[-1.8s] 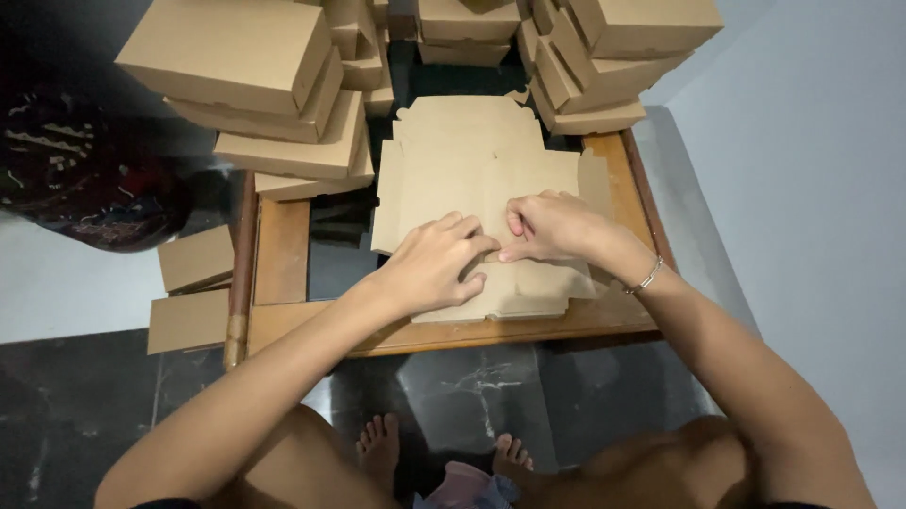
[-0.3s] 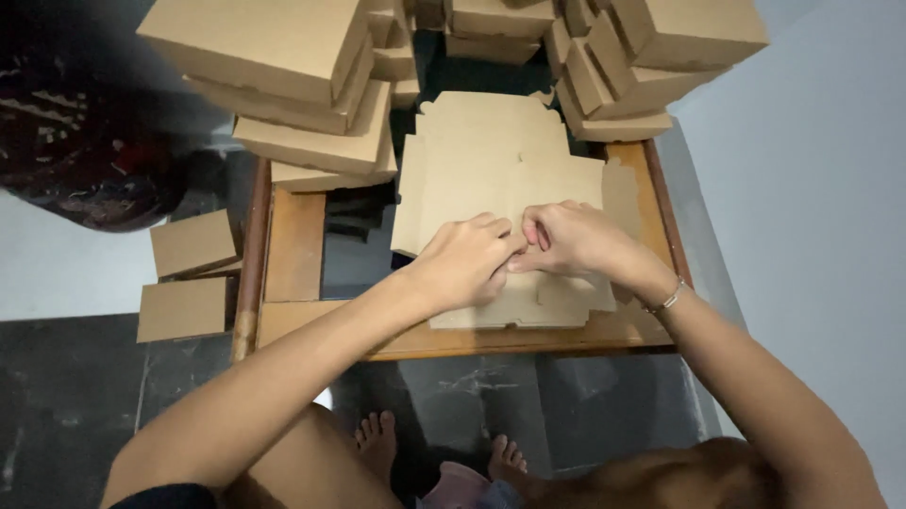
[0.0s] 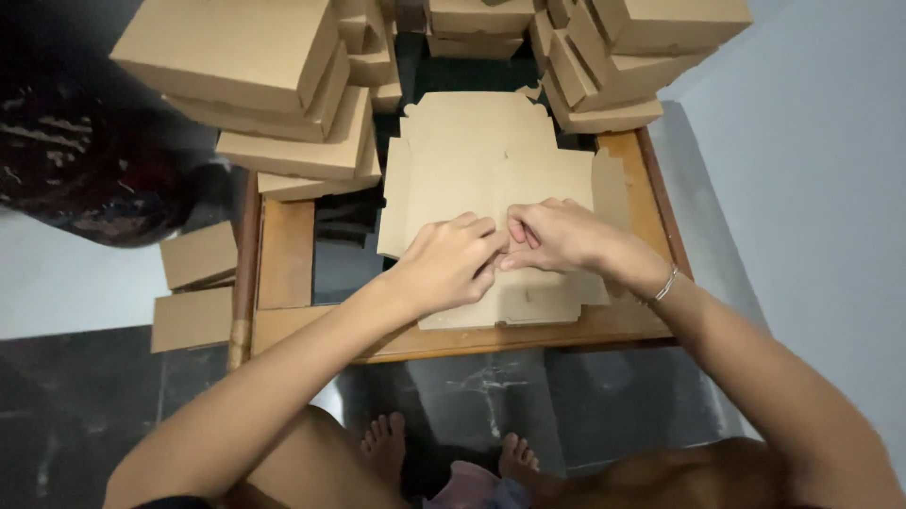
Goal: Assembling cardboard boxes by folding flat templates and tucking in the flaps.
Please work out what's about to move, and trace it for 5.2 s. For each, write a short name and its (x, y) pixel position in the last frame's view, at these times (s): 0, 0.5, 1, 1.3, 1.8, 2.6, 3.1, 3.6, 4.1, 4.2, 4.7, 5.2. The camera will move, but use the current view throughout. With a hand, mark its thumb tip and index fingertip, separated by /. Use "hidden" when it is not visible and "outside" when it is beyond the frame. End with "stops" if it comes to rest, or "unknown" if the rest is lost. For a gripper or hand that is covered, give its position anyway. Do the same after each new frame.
flat brown cardboard box template: (501, 202) (504, 202) (508, 200) (510, 191) (461, 172) (446, 187) (448, 182) (448, 178) (445, 185) stops
left hand: (486, 263)/(491, 253) (465, 258)/(466, 258) (423, 250)/(438, 241) (434, 201)/(431, 222) (383, 196)/(398, 191) (488, 254)/(484, 234) (494, 246)/(485, 233) (494, 228)/(486, 228) (494, 223)/(494, 207) (493, 225)/(496, 203) (509, 239)/(504, 234) (534, 300)/(499, 244)
right hand: (512, 271)/(530, 243) (529, 267)/(541, 240) (516, 265)/(539, 239) (513, 263)/(529, 230) (518, 266)/(515, 235) (531, 268)/(532, 242) (549, 246)/(537, 241) (548, 225)/(531, 218) (532, 223)/(532, 212) (531, 231)/(532, 214) (510, 238)/(530, 211) (512, 241)/(537, 215)

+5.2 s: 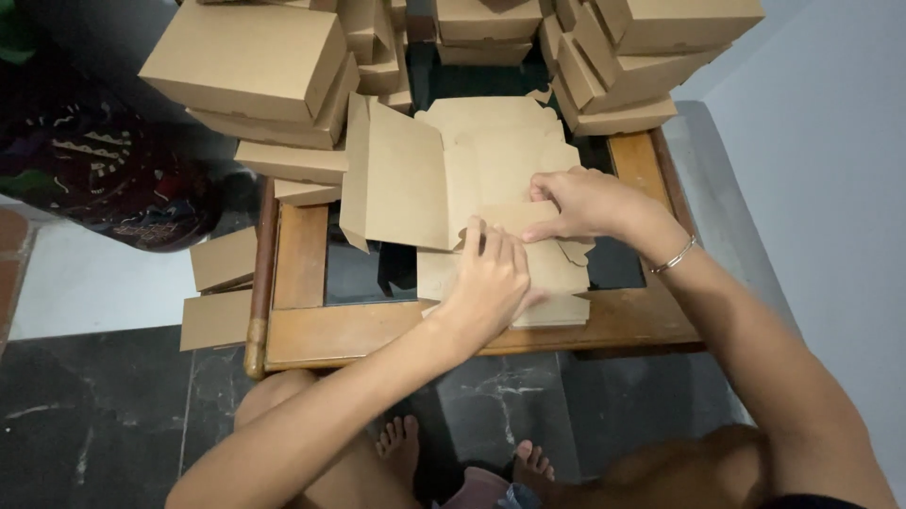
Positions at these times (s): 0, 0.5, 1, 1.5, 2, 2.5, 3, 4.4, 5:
flat brown cardboard box template: (459, 188) (458, 187) (461, 182) (467, 187) (463, 190) (458, 185) (459, 186) (474, 157) (433, 157)
left hand: (547, 296)/(510, 240) (528, 362)/(512, 243) (533, 359)/(532, 259) (544, 349)/(546, 258) (559, 326)/(558, 271) (531, 360)/(533, 259) (528, 360)/(533, 262) (393, 180)/(340, 131) (357, 188)/(370, 165)
right hand: (524, 237)/(548, 211) (544, 243)/(573, 201) (544, 242)/(537, 189) (533, 247)/(540, 192) (492, 251)/(532, 198) (517, 244)/(530, 185) (544, 247)/(556, 186) (532, 233)/(531, 216) (508, 226)/(513, 214)

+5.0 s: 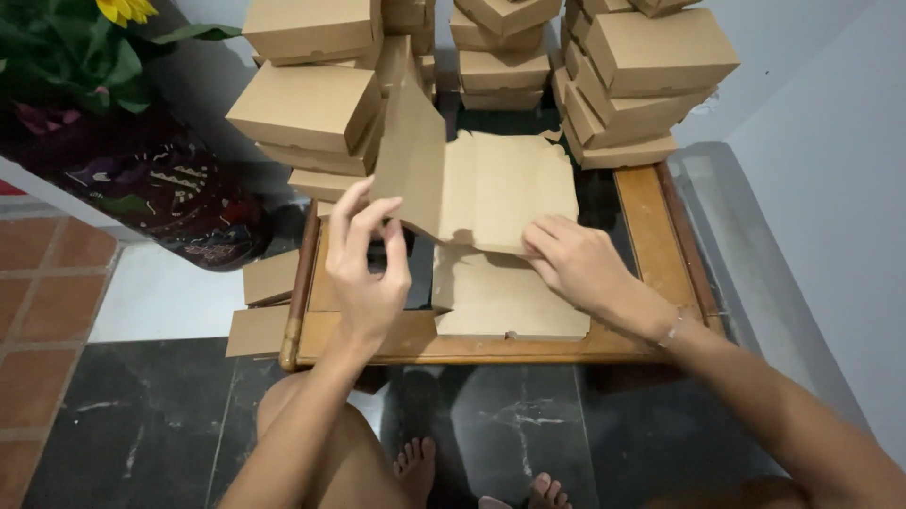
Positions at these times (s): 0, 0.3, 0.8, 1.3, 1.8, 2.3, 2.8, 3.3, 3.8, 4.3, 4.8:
flat brown cardboard box template: (456, 194) (430, 214) (436, 220) (440, 224) (439, 225) (438, 224) (439, 226) (442, 228) (440, 225) stops
left hand: (391, 218)/(401, 199) (376, 218)/(380, 191) (518, 296)/(524, 257) (512, 299)/(508, 281) (525, 309)/(515, 276) (530, 309)/(521, 270) (529, 312)/(523, 272) (531, 318)/(517, 277) (530, 310)/(513, 287) (526, 312)/(514, 289) (530, 307)/(520, 285)
right hand: (523, 256)/(528, 245) (493, 295)/(496, 261) (527, 301)/(531, 271) (536, 279)/(542, 279) (534, 268)/(544, 266) (555, 281)/(569, 258) (546, 288)/(549, 219) (527, 277)/(538, 217) (539, 280)/(544, 219) (521, 269)/(530, 197) (526, 257)/(538, 179)

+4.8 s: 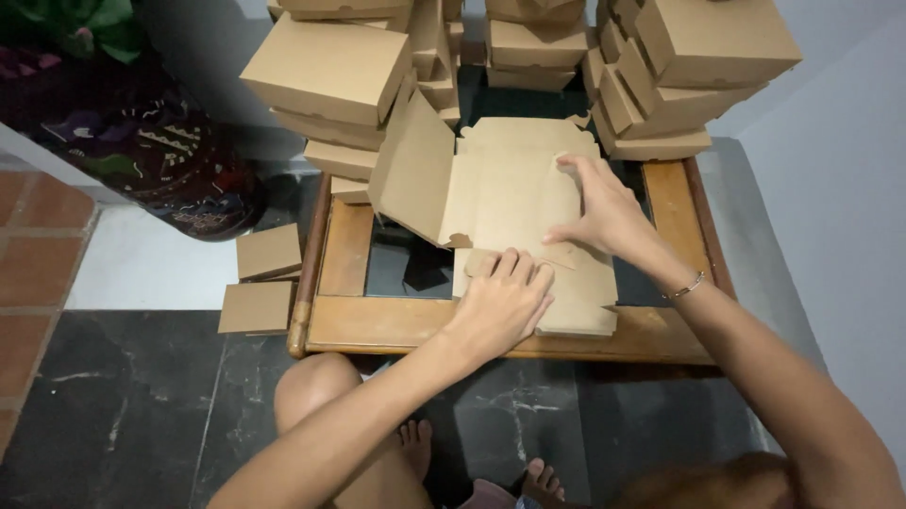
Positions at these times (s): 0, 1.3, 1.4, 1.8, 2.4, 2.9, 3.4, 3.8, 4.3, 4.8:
flat brown cardboard box template: (462, 199) (521, 211) (531, 212) (564, 234) (555, 269) (539, 197) (559, 237) (577, 236) stops
left hand: (546, 295)/(538, 271) (593, 323)/(598, 289) (555, 279)/(557, 252) (480, 234)/(474, 202) (506, 257)/(515, 251) (472, 236)/(463, 250) (506, 256)/(524, 259) (497, 302)/(500, 272) (467, 298)/(473, 273) (476, 284)/(480, 266)
right hand: (544, 242)/(561, 161) (619, 204)/(637, 155) (640, 191)/(640, 162) (653, 144)/(664, 125) (575, 148)/(598, 81) (542, 301)/(552, 201) (548, 300)/(527, 243) (596, 287)/(583, 271) (510, 305)/(510, 271) (490, 313)/(492, 269)

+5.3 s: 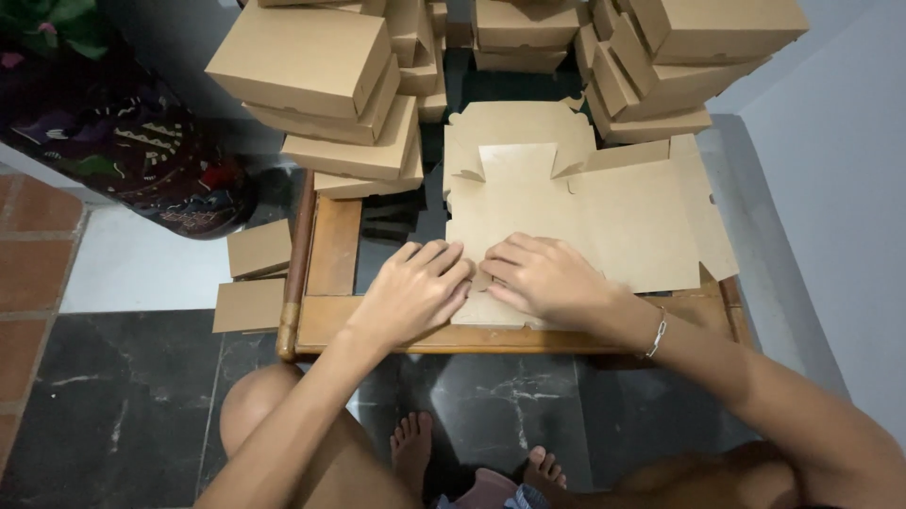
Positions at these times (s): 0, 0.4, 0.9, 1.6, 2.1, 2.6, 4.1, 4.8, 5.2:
flat brown cardboard box template: (563, 226) (559, 224) (570, 222) (574, 220) (581, 218) (581, 215) (578, 220) (575, 234) (577, 237)
left hand: (466, 280)/(464, 267) (465, 272)/(462, 273) (466, 267)/(455, 242) (437, 254)/(467, 245) (438, 250)/(467, 246) (475, 243)/(460, 234) (469, 247)/(459, 237) (479, 266)/(480, 259) (501, 274)/(490, 264)
right hand: (487, 286)/(491, 271) (483, 266)/(488, 269) (481, 261)/(498, 251) (481, 276)/(501, 251) (472, 276)/(503, 245) (463, 279)/(498, 237) (488, 275)/(527, 231) (529, 329)/(532, 261) (547, 296)/(536, 258)

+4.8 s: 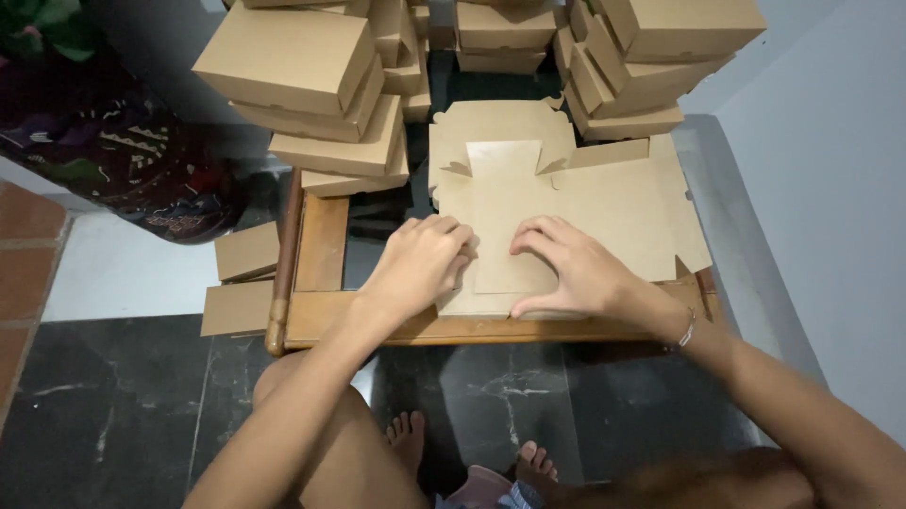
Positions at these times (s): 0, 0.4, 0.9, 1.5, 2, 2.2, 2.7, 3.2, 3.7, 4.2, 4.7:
left hand: (463, 259)/(464, 253) (483, 265)/(473, 256) (497, 312)/(495, 267) (487, 270)/(486, 270) (486, 253)/(490, 242) (486, 252)/(491, 235) (490, 247)/(503, 230) (489, 247)/(503, 238) (494, 238)/(502, 238) stops
right hand: (512, 319)/(514, 254) (530, 287)/(518, 251) (530, 280)/(520, 264) (523, 261)/(523, 272) (520, 249)/(531, 253) (516, 248)/(525, 246) (513, 264)/(531, 229) (541, 266)/(551, 218) (509, 270)/(523, 209) (493, 269)/(506, 201) (525, 269)/(537, 181)

